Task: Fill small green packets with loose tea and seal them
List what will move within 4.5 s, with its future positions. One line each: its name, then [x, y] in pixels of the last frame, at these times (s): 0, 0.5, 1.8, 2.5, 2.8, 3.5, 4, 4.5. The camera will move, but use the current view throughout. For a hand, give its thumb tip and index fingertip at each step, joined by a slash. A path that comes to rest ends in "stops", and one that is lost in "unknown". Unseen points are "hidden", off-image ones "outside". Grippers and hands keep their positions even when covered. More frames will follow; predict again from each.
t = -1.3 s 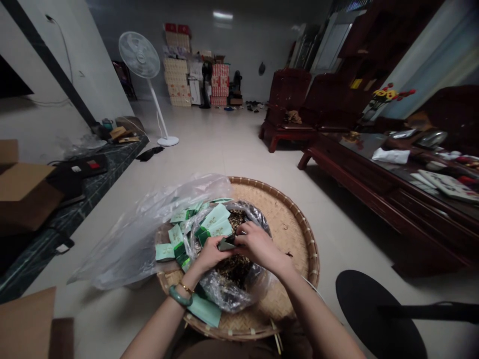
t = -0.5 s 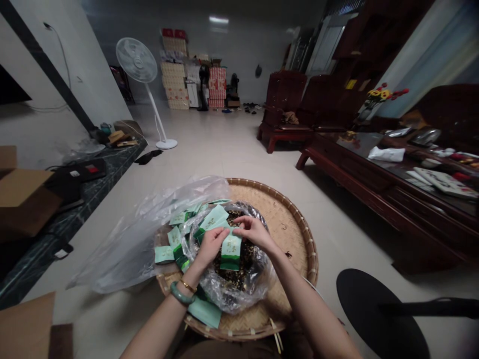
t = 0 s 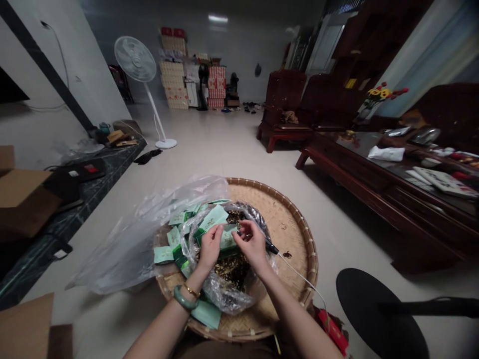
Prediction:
small green tea packet: [228, 239] [226, 240] [238, 252] [235, 248] [235, 249] [230, 255] [229, 255] [228, 247]
black corded handheld heat sealer: [265, 242] [265, 242] [265, 242] [265, 242] [265, 242] [265, 242] [265, 242] [254, 234]
left hand: [223, 225]/[227, 229] [226, 228]/[225, 223] [235, 235]/[223, 243] [234, 235]/[230, 235] [234, 236]/[231, 235] [235, 236]/[229, 242] [241, 247]/[240, 245] [239, 244]/[237, 240]
right hand: [233, 233]/[237, 227] [231, 238]/[233, 235] [241, 231]/[243, 234] [239, 234]/[243, 229] [239, 235]/[242, 231] [235, 235]/[237, 237] [237, 234]/[238, 235] [251, 239]/[251, 224]

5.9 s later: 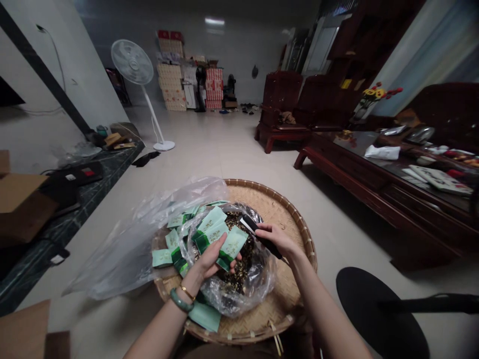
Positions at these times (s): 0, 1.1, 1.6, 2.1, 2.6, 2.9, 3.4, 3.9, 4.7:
small green tea packet: [232, 247] [231, 246] [231, 255] [232, 257] [233, 254] [207, 210] hidden hidden hidden
black corded handheld heat sealer: [259, 235] [255, 236] [265, 245] stops
left hand: [229, 232]/[241, 243] [228, 233]/[240, 241] [235, 236]/[233, 242] [229, 234]/[230, 242] [219, 230]/[222, 230] [181, 228]/[170, 222] [223, 212]/[226, 208] [215, 214]/[214, 212] [213, 238]/[213, 233]
right hand: [252, 234]/[248, 233] [250, 234]/[251, 223] [238, 240]/[238, 239] [238, 241]/[242, 231] [237, 238]/[242, 243] [221, 214]/[220, 210] [251, 224]/[251, 222] [264, 226]/[264, 224] [233, 241]/[230, 229]

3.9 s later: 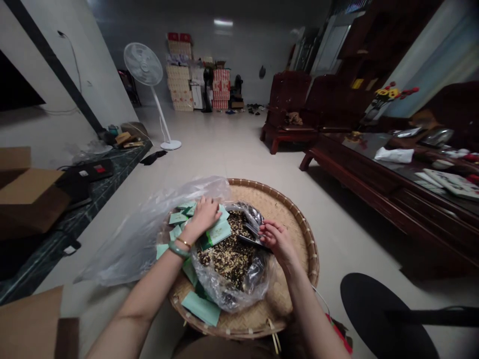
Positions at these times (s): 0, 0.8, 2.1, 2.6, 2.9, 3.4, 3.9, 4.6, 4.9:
small green tea packet: hidden [219, 233] [231, 240] [234, 244] [232, 242] [223, 237] [217, 235] stops
left hand: [218, 211]/[217, 209] [216, 235]/[216, 230] [229, 240]/[230, 242] [231, 253]/[238, 233] [230, 249]/[234, 233] [224, 241]/[221, 229] [220, 237]/[217, 225] stops
right hand: [266, 224]/[266, 223] [234, 238]/[232, 226] [235, 244]/[240, 250] [238, 234]/[230, 243] [235, 233]/[226, 242] [241, 247]/[236, 247] [224, 271]/[223, 241] [233, 269]/[229, 244] [229, 259]/[225, 242]

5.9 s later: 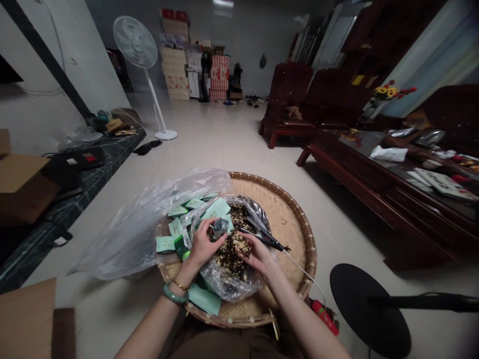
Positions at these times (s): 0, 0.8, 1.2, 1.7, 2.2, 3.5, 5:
small green tea packet: [218, 230] [231, 234] [228, 230] [227, 234] [222, 232] [224, 237] [227, 236]
handful of loose tea: [242, 245] [250, 225] [241, 226] hidden hidden hidden hidden
left hand: [223, 233]/[219, 220] [233, 239]/[228, 220] [231, 239]/[224, 219] [232, 236]/[228, 224] [228, 236]/[224, 224] [228, 241]/[226, 229] [235, 242]/[231, 228]
right hand: [241, 235]/[239, 232] [264, 208]/[248, 207] [257, 214]/[241, 210] [258, 217]/[250, 213] [239, 249]/[232, 241] [231, 236]/[225, 235] [235, 240]/[230, 232]

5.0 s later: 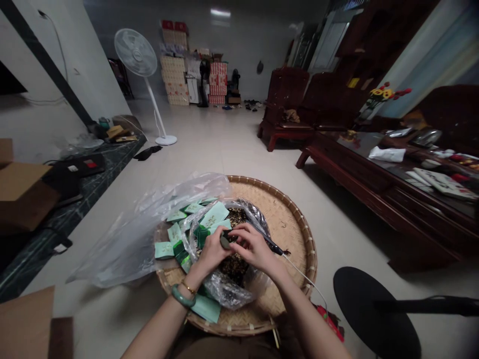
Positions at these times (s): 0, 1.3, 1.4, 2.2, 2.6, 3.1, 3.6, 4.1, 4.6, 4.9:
left hand: [233, 246]/[230, 232] [234, 250]/[239, 242] [237, 252]/[241, 242] [230, 243]/[234, 234] [234, 255]/[234, 245] [236, 248]/[236, 240] [230, 245]/[239, 239] [234, 244]/[229, 245] [232, 246]/[233, 237] [238, 256]/[234, 249]
right hand: [232, 245]/[228, 236] [241, 249]/[237, 248] [241, 249]/[237, 248] [239, 250]/[233, 240] [237, 227]/[244, 235] [234, 248]/[233, 251] [241, 246]/[238, 247] [235, 233]/[234, 235] [240, 249]/[237, 233] [235, 229]/[236, 232]

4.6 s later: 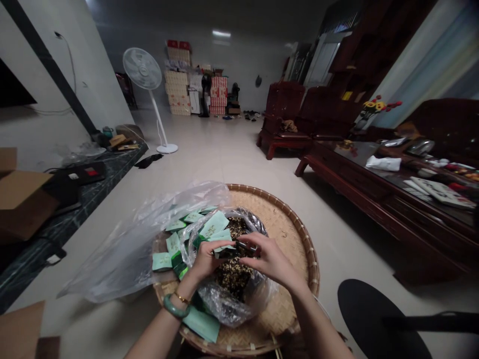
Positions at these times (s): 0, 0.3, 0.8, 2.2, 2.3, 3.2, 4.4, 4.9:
small green tea packet: [225, 250] [231, 252] [232, 252] [226, 249] [228, 250] [233, 256] [223, 249] [223, 250]
black corded handheld heat sealer: hidden hidden hidden [261, 238] [259, 239] [247, 244] [251, 255] [250, 254]
left hand: [232, 258]/[234, 248] [238, 269]/[235, 260] [240, 274]/[237, 263] [237, 253]/[232, 246] [241, 255]/[236, 249] [244, 267]/[239, 264] [230, 244]/[229, 243] [230, 245]/[229, 243]
right hand: [241, 261]/[237, 244] [235, 239]/[237, 243] [228, 232]/[244, 240] [255, 247]/[256, 231] [253, 251]/[253, 231] [243, 250]/[239, 244] [254, 261]/[251, 244] [257, 265]/[253, 244]

